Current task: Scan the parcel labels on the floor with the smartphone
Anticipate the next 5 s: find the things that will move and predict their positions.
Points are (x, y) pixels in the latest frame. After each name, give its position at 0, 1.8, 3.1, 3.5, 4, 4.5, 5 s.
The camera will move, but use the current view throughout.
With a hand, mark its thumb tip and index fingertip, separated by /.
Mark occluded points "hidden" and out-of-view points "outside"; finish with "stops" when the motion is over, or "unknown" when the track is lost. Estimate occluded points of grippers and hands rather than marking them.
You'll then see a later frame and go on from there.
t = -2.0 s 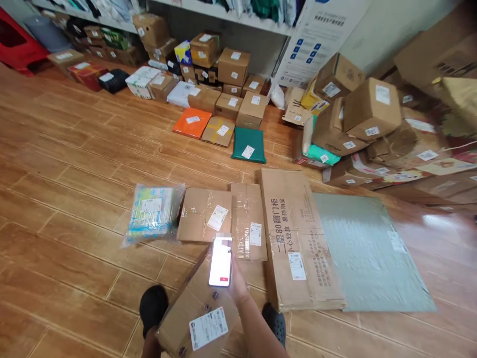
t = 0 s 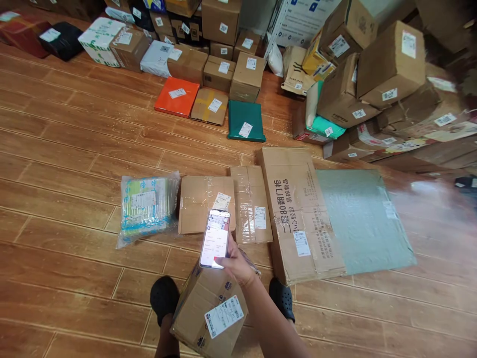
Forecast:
smartphone: (215, 239) hidden (147, 213) (117, 234) (102, 251) (107, 255) (100, 262)
left hand: (189, 312)/(185, 312) (166, 317)/(180, 314) (156, 301)/(151, 287) (166, 297)/(165, 285) (165, 306)/(177, 295) (166, 317)/(180, 315) (168, 319)/(180, 317)

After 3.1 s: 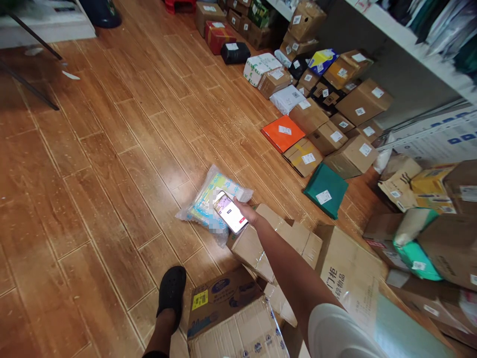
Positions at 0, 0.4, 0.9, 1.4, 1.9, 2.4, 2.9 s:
smartphone: (230, 213) (228, 226) (244, 248) (250, 257) stops
left hand: (176, 287)/(178, 269) (176, 286)/(178, 273) (175, 297)/(184, 292) (170, 308)/(176, 316) (169, 311)/(175, 317) stops
right hand: (231, 197)/(226, 207) (236, 220)/(227, 216) (252, 282)/(244, 232) (254, 293)/(248, 239) (253, 299)/(246, 243) stops

